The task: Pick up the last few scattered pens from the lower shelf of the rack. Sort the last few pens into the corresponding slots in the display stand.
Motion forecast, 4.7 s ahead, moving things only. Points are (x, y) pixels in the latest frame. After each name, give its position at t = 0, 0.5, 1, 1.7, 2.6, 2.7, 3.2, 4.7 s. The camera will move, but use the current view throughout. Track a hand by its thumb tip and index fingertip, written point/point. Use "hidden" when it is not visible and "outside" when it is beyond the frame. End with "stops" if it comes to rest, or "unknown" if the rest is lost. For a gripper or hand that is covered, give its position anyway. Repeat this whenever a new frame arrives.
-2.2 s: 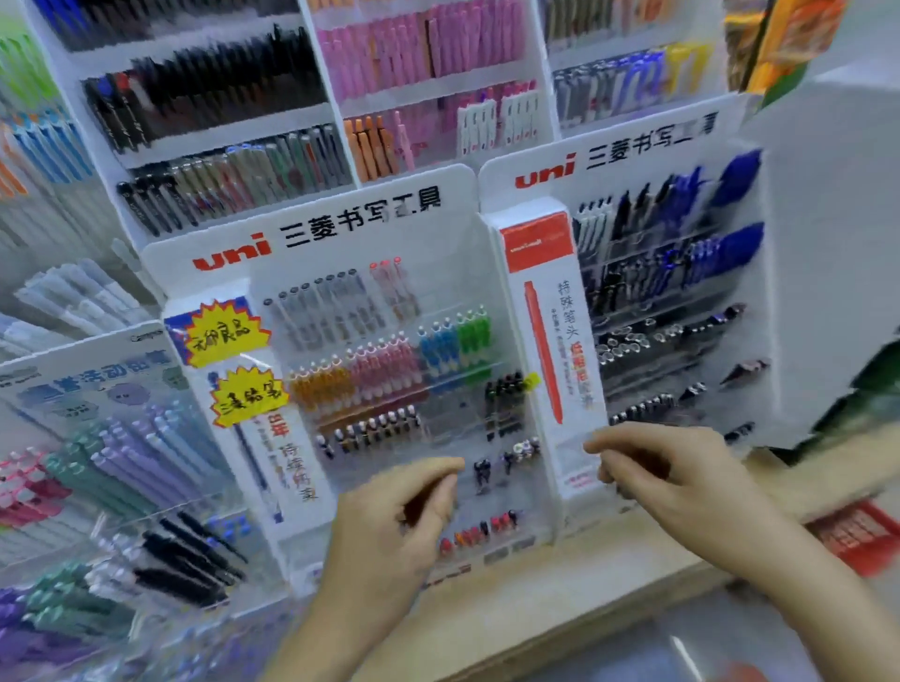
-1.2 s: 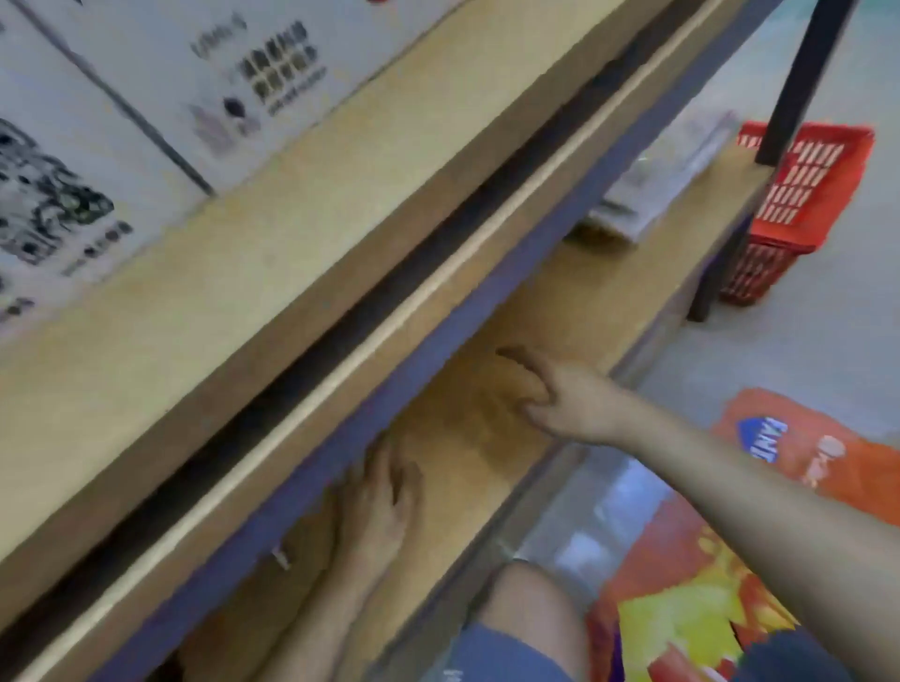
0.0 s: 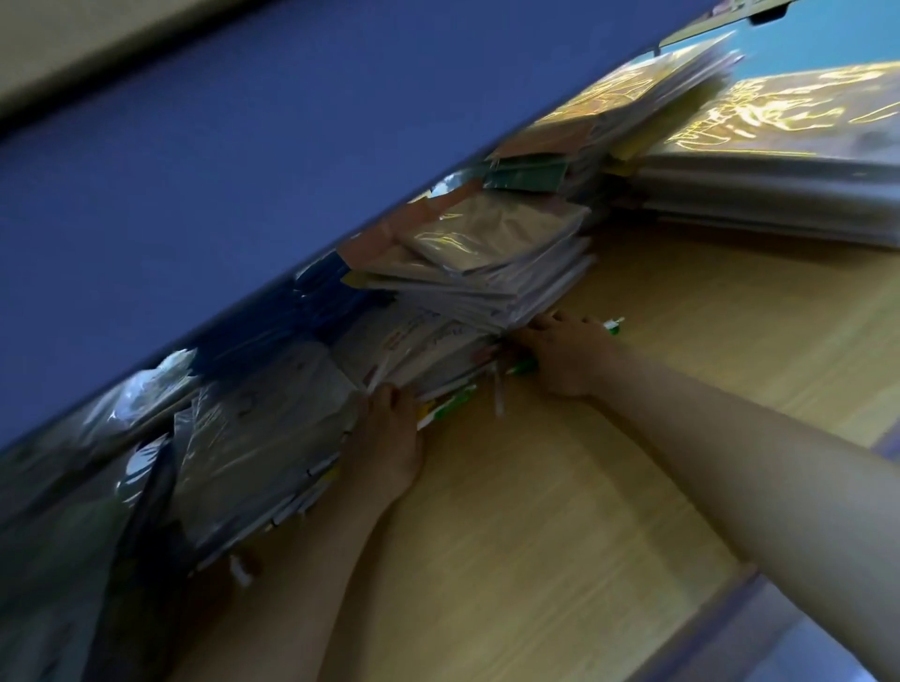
green and white pen: (447, 408) (419, 379) (399, 396) (473, 416) (529, 299) (560, 315) (699, 300) hidden
green and white pen: (565, 349) (572, 353) (580, 357) (578, 384) (652, 373) (670, 371) (796, 376) hidden
clear pen with pink cap: hidden hidden (555, 340) (555, 340) (555, 340) (583, 327) (730, 257) hidden
clear pen with gray cap: hidden hidden hidden (481, 367) (636, 275) (661, 273) (792, 263) hidden
clear pen with gray cap: hidden hidden hidden hidden (624, 276) (652, 273) (813, 287) hidden
yellow pen: hidden hidden (376, 400) (443, 424) (501, 323) (533, 326) (662, 325) hidden
bunch of white pens: (417, 463) (417, 463) (417, 463) (451, 483) (501, 366) (553, 329) (699, 324) hidden
left hand: (414, 420)/(412, 393) (421, 395)/(409, 413) (378, 418)/(374, 422) (474, 453)/(449, 459) (527, 335)/(509, 332) (570, 336)/(534, 337) (707, 358)/(690, 356) unknown
right hand: (527, 364)/(507, 326) (540, 346)/(525, 322) (526, 362)/(509, 322) (517, 382)/(506, 364) (599, 319)/(605, 345) (620, 310)/(632, 351) (710, 302)/(754, 336) unknown

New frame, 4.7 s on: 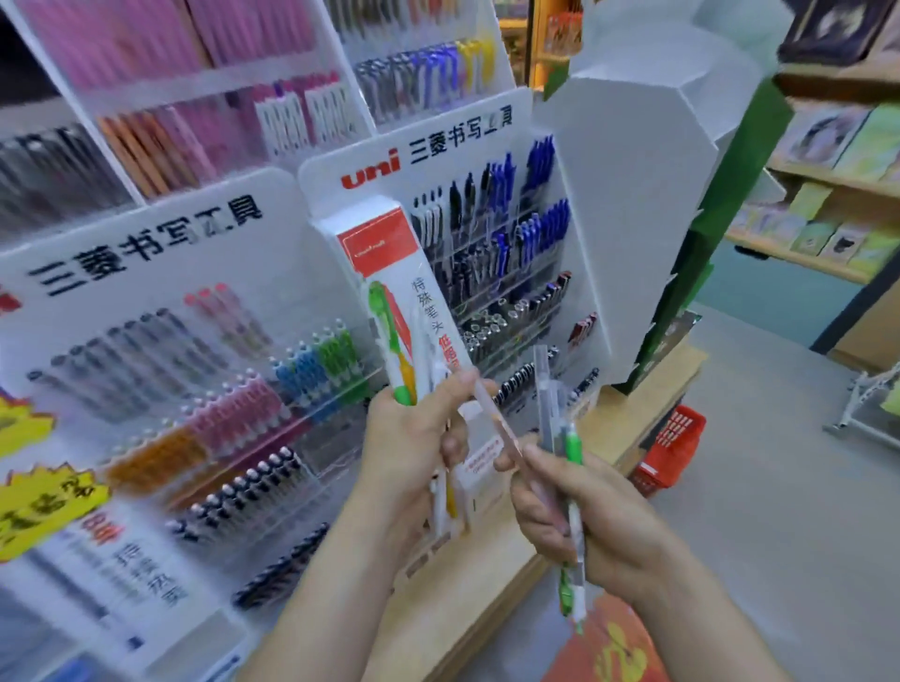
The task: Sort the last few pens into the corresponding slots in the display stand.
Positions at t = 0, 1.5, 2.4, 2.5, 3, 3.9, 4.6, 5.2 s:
green and white pen: (391, 349) (131, 214) (187, 185) (202, 187) (100, 152) (104, 199) outside outside
green and white pen: (574, 523) (304, 208) (320, 285) (332, 287) (347, 314) (425, 339) (338, 467) (290, 356)
clear pen with pink cap: (499, 422) (200, 202) (220, 282) (231, 294) hidden hidden hidden hidden
clear pen with gray cap: (546, 415) (224, 86) (253, 231) (261, 231) (269, 222) (295, 279) (140, 422) outside
clear pen with gray cap: (558, 443) (272, 117) (277, 227) (292, 225) (326, 240) (400, 268) (307, 380) (262, 294)
yellow pen: (425, 429) (100, 259) (156, 222) (169, 225) (145, 232) (211, 320) outside outside
bunch of white pens: (427, 408) (145, 253) (197, 234) (207, 235) (174, 261) (209, 300) outside outside
left hand: (475, 372)/(481, 389) (166, 268)/(140, 281) (239, 260)/(205, 251) (244, 266)/(208, 261) (212, 195)/(219, 230) (259, 228)/(260, 255) (12, 385)/(12, 390) outside
right hand: (517, 450)/(496, 466) (207, 174)/(216, 179) (240, 284)/(242, 284) (253, 273)/(252, 280) (271, 254)/(241, 273) (346, 304)/(339, 314) (238, 437)/(241, 467) (210, 348)/(196, 345)

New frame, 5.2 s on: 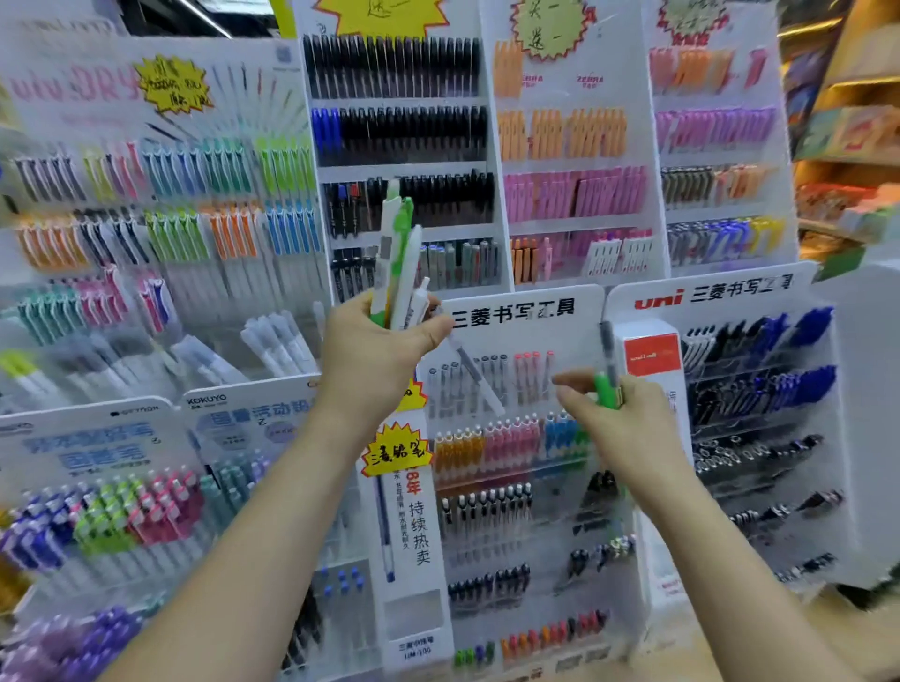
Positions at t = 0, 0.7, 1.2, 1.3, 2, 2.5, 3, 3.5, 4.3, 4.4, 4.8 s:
green and white pen: (390, 257) (502, 232) (541, 299) (542, 301) (539, 289) (531, 285) (517, 294) (493, 260) (438, 254) (436, 258) (503, 281)
green and white pen: (613, 415) (568, 336) (579, 338) (591, 354) (602, 373) (594, 356) (553, 351) (593, 387) (693, 382) (678, 368) (713, 372)
clear pen with gray cap: (471, 366) (524, 311) (527, 336) (528, 340) (531, 369) (526, 368) (509, 380) hidden hidden hidden hidden
clear pen with gray cap: (610, 368) (560, 314) (576, 319) (587, 317) (602, 330) (596, 320) (544, 327) (590, 320) (564, 333) (553, 326) (622, 325)
yellow pen: (380, 318) (471, 262) (508, 315) hidden hidden hidden (484, 315) (498, 349) (467, 344) (471, 348) (502, 325)
bunch of white pens: (406, 302) (497, 266) (526, 324) (527, 326) (529, 316) (520, 311) (501, 322) (502, 336) (471, 325) (473, 332) (505, 344)
left hand: (447, 314)/(433, 307) (524, 275)/(506, 273) (545, 346)/(521, 348) (544, 346)/(517, 351) (538, 350)/(513, 346) (532, 342)/(506, 336) (509, 353)/(498, 348) (544, 299)/(530, 323) (510, 292)/(507, 292) (509, 294)/(503, 294) (549, 325)/(536, 338)
right hand: (559, 391)/(553, 386) (534, 352)/(538, 351) (546, 346)/(546, 347) (553, 346)/(550, 339) (560, 353)/(559, 338) (553, 345)/(553, 330) (525, 357)/(523, 349) (554, 353)/(550, 336) (623, 366)/(615, 342) (607, 375)/(603, 343) (677, 319)/(658, 312)

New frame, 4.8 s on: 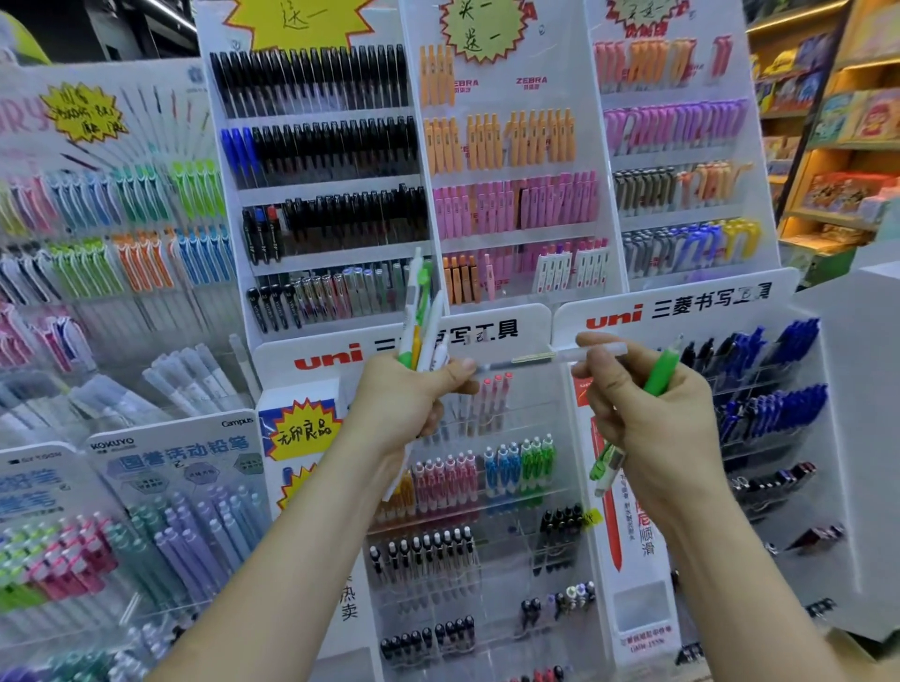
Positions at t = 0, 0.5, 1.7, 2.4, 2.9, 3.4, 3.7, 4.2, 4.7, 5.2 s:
green and white pen: (415, 309) (404, 284) (469, 331) (461, 313) (399, 282) (451, 371) (540, 329) (510, 416) (507, 476) (487, 474)
green and white pen: (637, 415) (637, 397) (504, 355) (507, 367) (480, 370) (526, 365) (587, 359) (554, 453) (557, 526) (610, 563)
clear pen with gray cap: (541, 357) (530, 344) (463, 391) (454, 385) (447, 405) hidden hidden hidden hidden hidden
yellow pen: (415, 359) (405, 371) (430, 343) (409, 332) (394, 324) (443, 413) (407, 445) (413, 445) (421, 512) (455, 602)
bunch of white pens: (419, 380) (419, 350) (452, 356) (443, 341) (391, 359) (427, 460) (410, 481) (436, 434) (446, 498) (462, 571)
left hand: (466, 358)/(456, 371) (465, 343)/(459, 344) (461, 380)/(429, 374) (455, 376)/(424, 373) (437, 336)/(427, 349) (495, 429)/(459, 445) (464, 449)/(444, 461) (494, 455)/(465, 467) (485, 546)/(471, 537) (497, 529)/(493, 545)
right hand: (593, 354)/(579, 343) (589, 341)/(592, 339) (462, 378)/(461, 374) (461, 374)/(456, 361) (446, 379)/(443, 383) (453, 338)/(451, 330) (570, 274)/(559, 283) (515, 372)/(522, 377) (546, 427)/(504, 430) (608, 556)/(591, 545)

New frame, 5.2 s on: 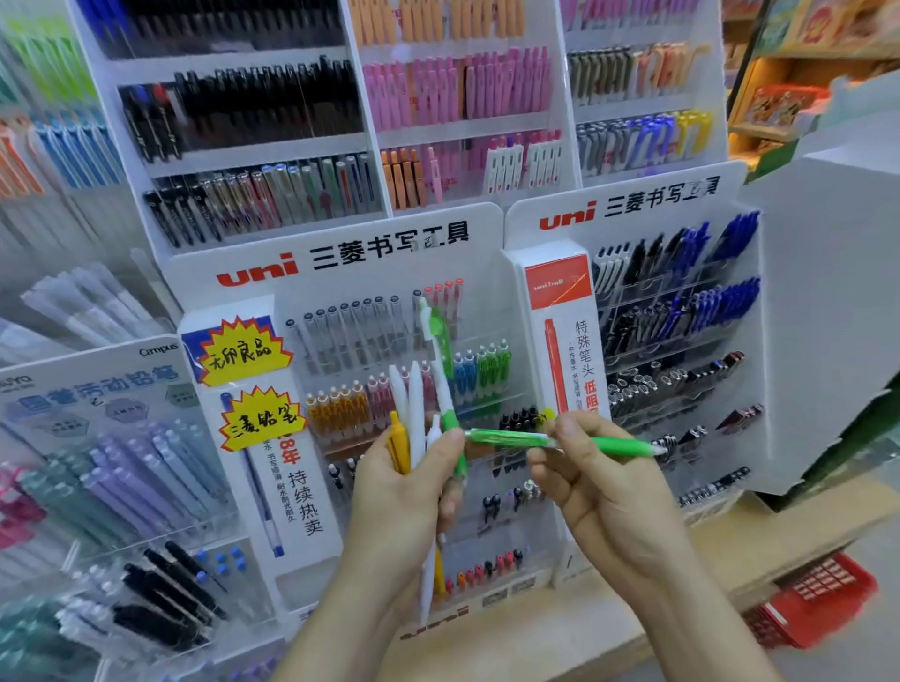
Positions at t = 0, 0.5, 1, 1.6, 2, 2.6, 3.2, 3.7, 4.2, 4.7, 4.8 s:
green and white pen: (442, 377) (485, 325) (493, 287) (479, 303) (478, 304) (486, 328) (543, 334) (584, 288) (538, 324) (530, 340) (529, 342)
green and white pen: (565, 443) (527, 423) (591, 332) (534, 334) (522, 346) (515, 355) hidden hidden hidden hidden hidden
yellow pen: (416, 499) (419, 413) (430, 364) (426, 374) (427, 372) (449, 420) (458, 386) (449, 356) (456, 344) (466, 334) (463, 335)
bunch of white pens: (422, 471) (436, 386) (452, 338) (442, 350) (442, 351) (454, 395) (481, 368) (468, 336) (472, 326) (480, 322) (479, 321)
left hand: (455, 429)/(451, 444) (486, 384)/(472, 392) (498, 340)/(489, 356) (474, 350)/(471, 364) (475, 349)/(474, 361) (486, 359)/(502, 369) (515, 395)/(503, 391) (476, 350)/(476, 367) (480, 343)/(476, 354) (484, 336)/(477, 345) (482, 336)/(476, 343)
right hand: (564, 434)/(547, 432) (560, 466)/(552, 445) (566, 349)/(584, 267) (541, 303)/(527, 322) (520, 318)/(513, 324) (524, 304)/(508, 293) (550, 320)/(534, 310) (597, 274)/(596, 257) (548, 284)/(535, 283) (530, 314)/(522, 312) (529, 315)/(524, 312)

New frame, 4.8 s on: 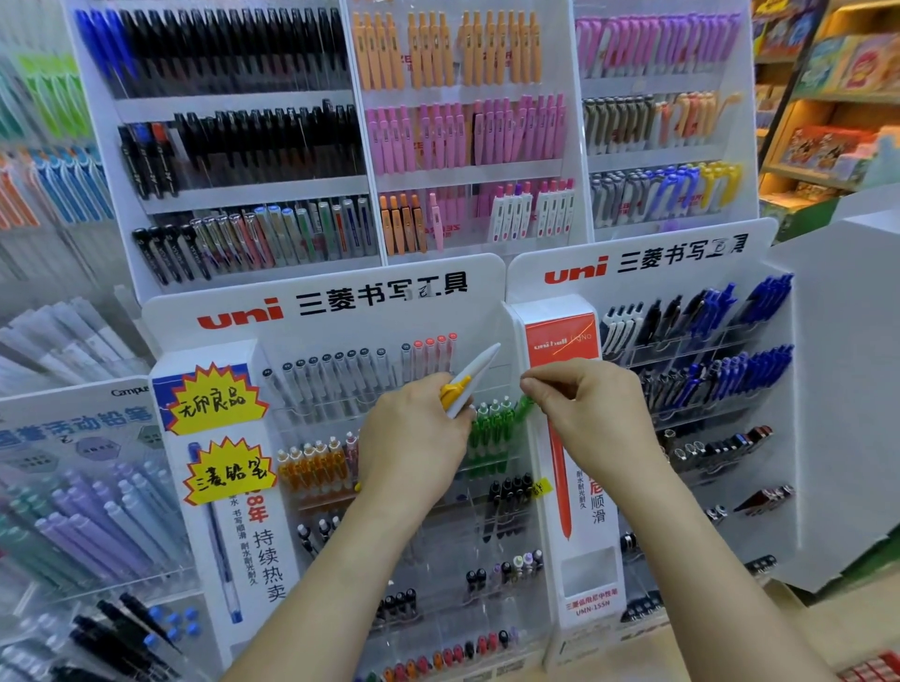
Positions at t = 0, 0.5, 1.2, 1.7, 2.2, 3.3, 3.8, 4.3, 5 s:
yellow pen: (453, 394) (405, 425) (438, 457) (436, 512) (223, 573) outside outside outside outside
bunch of white pens: (471, 380) (420, 418) (450, 419) (469, 462) (322, 501) outside outside outside outside
left hand: (474, 397)/(466, 404) (454, 362)/(463, 399) (466, 372)/(510, 400) (465, 413)/(488, 441) (238, 514)/(242, 509) outside outside outside outside
right hand: (526, 377)/(521, 372) (521, 390)/(518, 371) (455, 476)/(435, 455) (451, 509)/(428, 501) (290, 555)/(296, 560) outside outside outside outside

